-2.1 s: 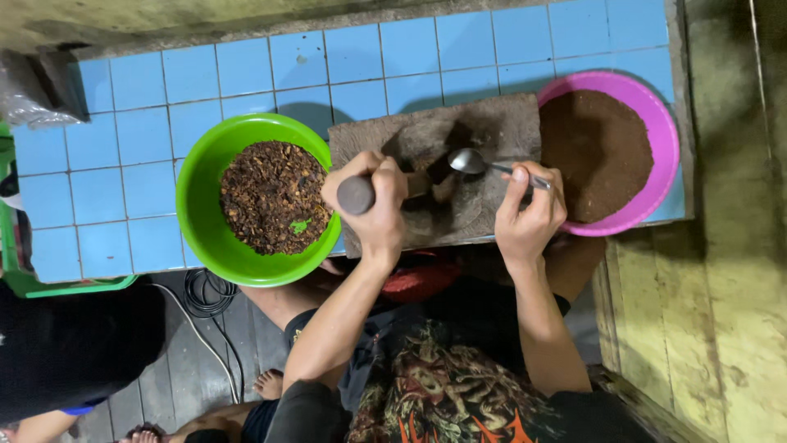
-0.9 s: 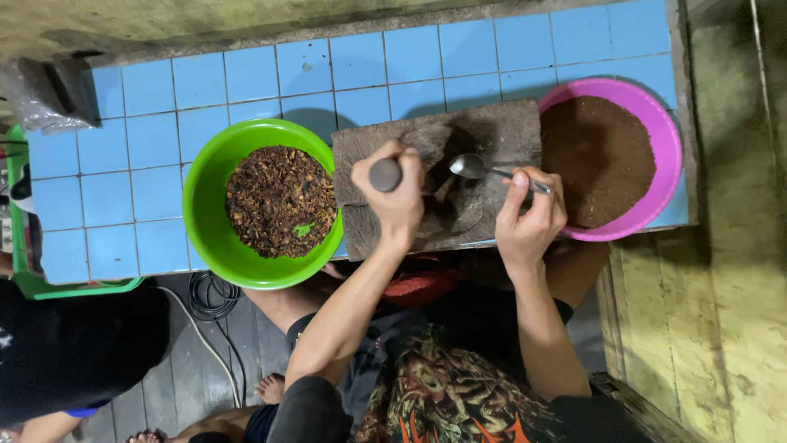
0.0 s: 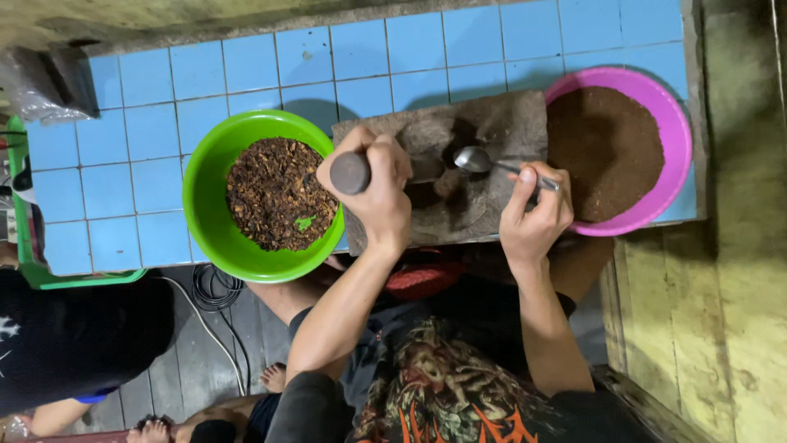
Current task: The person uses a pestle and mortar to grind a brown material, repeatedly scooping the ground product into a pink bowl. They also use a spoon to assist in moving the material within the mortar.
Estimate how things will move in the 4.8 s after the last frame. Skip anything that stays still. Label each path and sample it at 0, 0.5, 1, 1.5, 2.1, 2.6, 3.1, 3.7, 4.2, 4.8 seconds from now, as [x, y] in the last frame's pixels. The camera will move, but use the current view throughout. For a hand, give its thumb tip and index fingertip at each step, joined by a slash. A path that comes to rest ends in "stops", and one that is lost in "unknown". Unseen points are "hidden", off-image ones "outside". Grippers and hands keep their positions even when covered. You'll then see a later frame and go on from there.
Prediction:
dark brown pestle: [381, 171] [407, 168] [422, 188] [408, 198] [389, 198] [395, 182] [429, 181] [423, 182] [406, 196] [409, 181]
left hand: [386, 134]/[392, 175] [421, 141]/[417, 173] [436, 169]/[425, 199] [428, 171]/[424, 204] [405, 165]/[405, 205] [400, 152]/[406, 185] [442, 154]/[438, 187] [439, 162]/[425, 191] [434, 172]/[420, 206] [424, 153]/[418, 181]

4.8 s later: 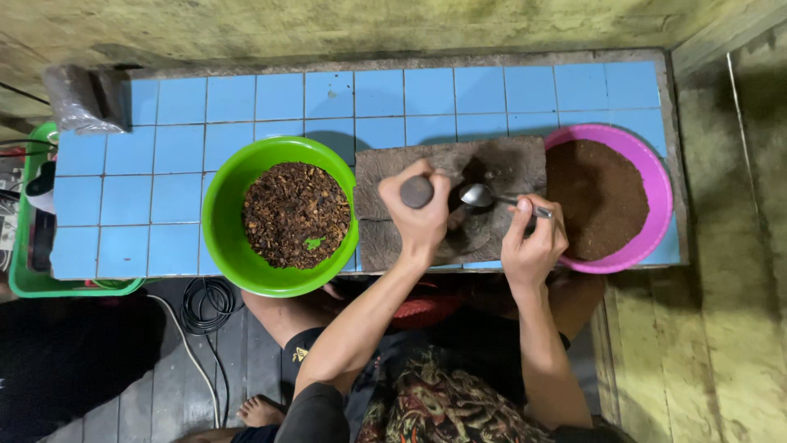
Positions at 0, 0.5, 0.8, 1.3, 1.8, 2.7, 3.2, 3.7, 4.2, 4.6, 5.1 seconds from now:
dark brown pestle: [428, 198] [430, 208] [427, 206] [431, 196] [449, 210] [425, 202] [431, 214] [428, 215] [403, 193] [426, 199] [436, 201]
left hand: [442, 174]/[435, 198] [444, 186]/[435, 213] [443, 180]/[433, 211] [447, 174]/[439, 198] [467, 190]/[457, 216] [442, 184]/[432, 209] [447, 200]/[435, 225] [440, 193]/[439, 222] [409, 164]/[413, 200] [437, 174]/[437, 202] [444, 173]/[447, 200]

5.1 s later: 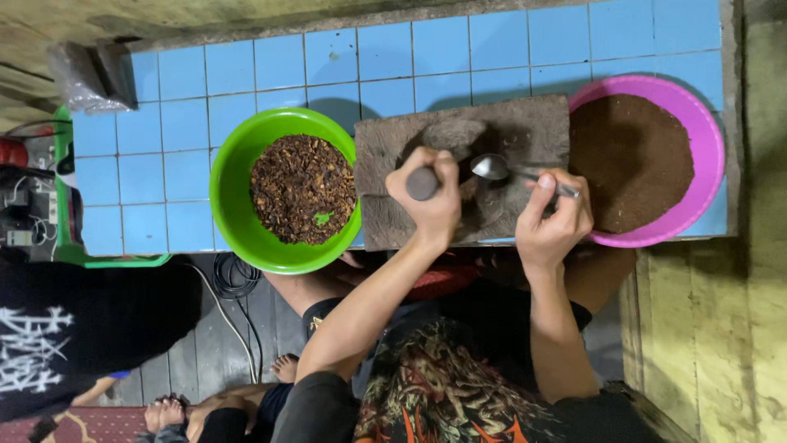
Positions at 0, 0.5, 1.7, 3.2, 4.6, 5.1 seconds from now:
dark brown pestle: [434, 182] [409, 180] [420, 176] [421, 175] [399, 183] [421, 178]
left hand: [442, 150]/[446, 180] [427, 150]/[422, 188] [435, 150]/[430, 182] [437, 146]/[429, 179] [418, 155]/[415, 194] [437, 157]/[430, 187]

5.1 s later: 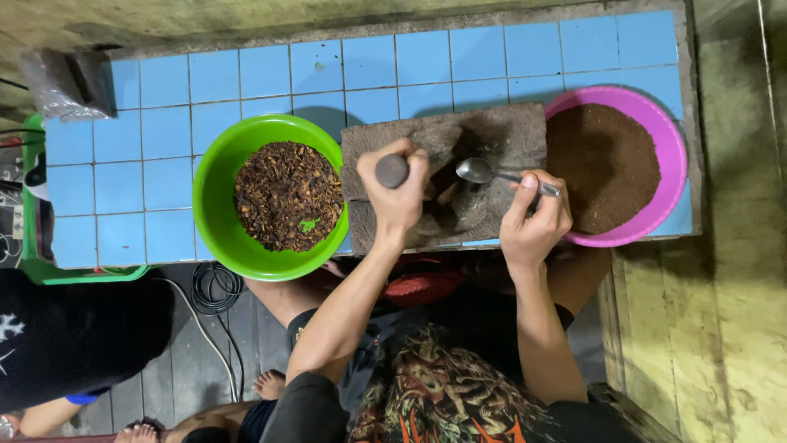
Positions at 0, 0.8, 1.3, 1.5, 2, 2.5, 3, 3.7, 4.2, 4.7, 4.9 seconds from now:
dark brown pestle: [408, 176] [397, 176] [418, 177] [389, 173] [421, 183] [438, 163] [384, 173] [388, 176] [398, 165] [408, 181] [372, 179]
metal spoon: [503, 177] [500, 175] [502, 175] [502, 174] [503, 176] [520, 177] [512, 177] [511, 176] [513, 177] [507, 175] [488, 173]
left hand: [423, 155]/[417, 185] [414, 151]/[408, 187] [435, 158]/[427, 186] [402, 144]/[401, 183] [436, 159]/[429, 186] [460, 140]/[448, 165] [404, 143]/[394, 181] [402, 148]/[395, 187] [410, 135]/[408, 165] [422, 157]/[413, 186] [378, 155]/[376, 174]
right hand: [531, 177]/[520, 177] [531, 174]/[520, 175] [531, 175]/[521, 174] [532, 175]/[521, 173] [533, 177]/[522, 174] [549, 181]/[539, 178] [546, 181]/[533, 180] [542, 178]/[530, 179] [548, 182]/[535, 181] [538, 178]/[528, 176] [509, 173]/[504, 172]

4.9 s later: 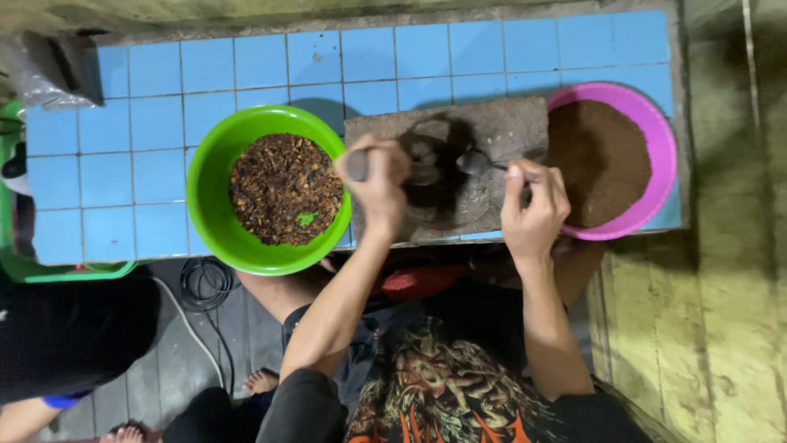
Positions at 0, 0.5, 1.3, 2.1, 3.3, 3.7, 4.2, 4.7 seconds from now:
dark brown pestle: [384, 170] [344, 183] stops
metal spoon: [497, 166] [468, 182] [470, 185] [471, 194] [487, 160] [487, 176] stops
left hand: [390, 145]/[388, 164] [263, 162]/[270, 189] [266, 178]/[277, 201] stops
right hand: [518, 166]/[512, 166] [480, 178]/[480, 180] [492, 189]/[485, 196] [478, 188]/[475, 195] [511, 150]/[498, 159] [509, 170]/[501, 180] [505, 162]/[497, 172] [515, 157]/[506, 165]

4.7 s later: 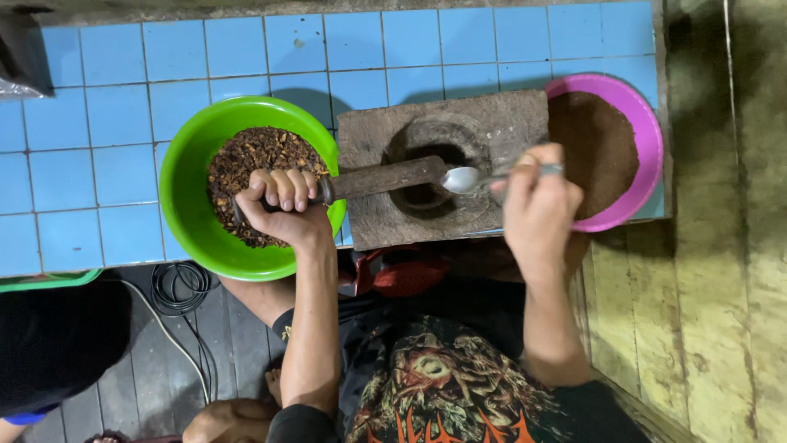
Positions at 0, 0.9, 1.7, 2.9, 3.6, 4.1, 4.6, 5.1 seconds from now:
metal spoon: [497, 176] [502, 171] [468, 174] [506, 161] [486, 158] [491, 160] [491, 161] [477, 170]
right hand: [525, 158]/[514, 166] [529, 156]/[519, 161] [482, 154]/[479, 162] [530, 149]/[518, 158] [503, 143]/[500, 154] [506, 149]/[494, 156] [511, 150]/[502, 157] [492, 162]/[491, 169]

